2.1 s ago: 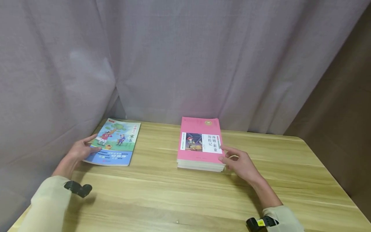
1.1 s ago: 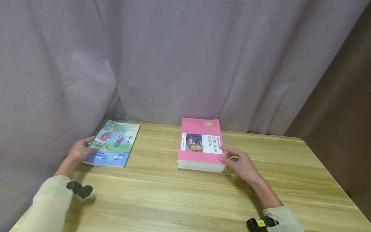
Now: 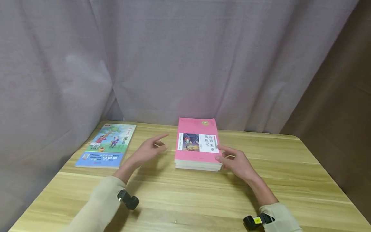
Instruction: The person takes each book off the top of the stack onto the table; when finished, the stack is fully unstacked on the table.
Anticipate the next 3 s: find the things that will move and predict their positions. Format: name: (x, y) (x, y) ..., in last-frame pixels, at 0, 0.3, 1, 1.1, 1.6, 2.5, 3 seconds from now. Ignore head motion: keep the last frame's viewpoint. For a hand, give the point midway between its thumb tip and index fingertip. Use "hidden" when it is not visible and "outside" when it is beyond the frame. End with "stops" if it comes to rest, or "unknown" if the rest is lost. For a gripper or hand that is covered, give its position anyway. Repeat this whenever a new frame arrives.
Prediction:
pink Tom Sawyer book: (198, 140) (198, 140) (198, 140) (198, 140) (193, 141) (186, 146) (177, 144)
left hand: (174, 138) (189, 140) (192, 141) (192, 141) (186, 141) (176, 143) (166, 142)

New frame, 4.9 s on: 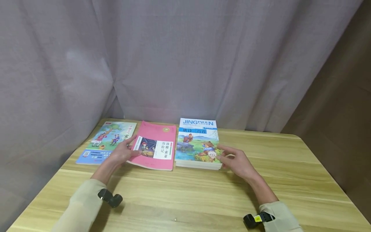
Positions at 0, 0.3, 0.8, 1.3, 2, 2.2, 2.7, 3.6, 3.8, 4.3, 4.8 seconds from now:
blue and white JINGDIAN poetry book: (198, 140) (198, 140) (198, 140) (198, 140) (199, 141) (200, 141) (205, 145) (207, 145) (210, 145) (228, 139) (252, 138)
left hand: (146, 143) (146, 143) (143, 143) (155, 141) (177, 145) (181, 146) (187, 147) stops
right hand: (223, 151) (223, 151) (223, 151) (222, 150) (222, 149) (224, 149) (228, 154) (230, 150) (233, 148) (252, 142) (277, 142)

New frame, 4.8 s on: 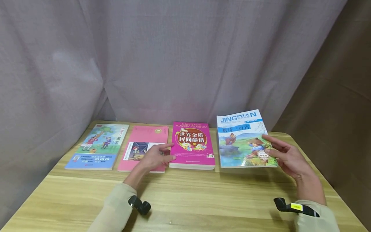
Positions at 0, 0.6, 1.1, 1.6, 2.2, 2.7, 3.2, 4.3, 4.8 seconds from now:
blue and white JINGDIAN poetry book: (245, 139) (241, 150) (237, 152) stops
right hand: (269, 142) (263, 151) (258, 155) (257, 157) (258, 157) (265, 149) (244, 139) (213, 149) (216, 150)

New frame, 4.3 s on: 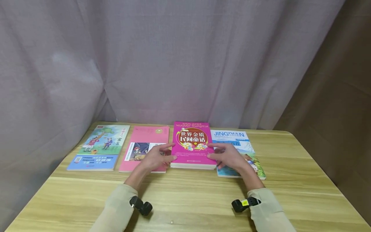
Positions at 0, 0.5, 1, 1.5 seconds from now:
magenta folk tales book: (193, 143) (195, 144) (201, 148) (201, 149)
right hand: (213, 149) (216, 150) (221, 156) (220, 151)

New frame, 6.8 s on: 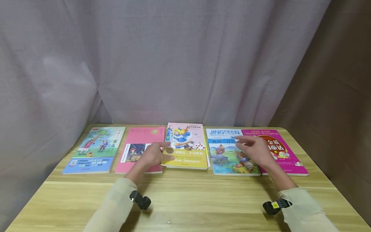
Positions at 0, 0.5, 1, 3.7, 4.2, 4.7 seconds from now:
pink and yellow Alice book: (185, 145) (182, 147) (177, 149) hidden (69, 207) (69, 207)
left hand: (179, 150) (174, 150) (168, 149) unknown
right hand: (241, 141) (214, 153) (209, 157) stops

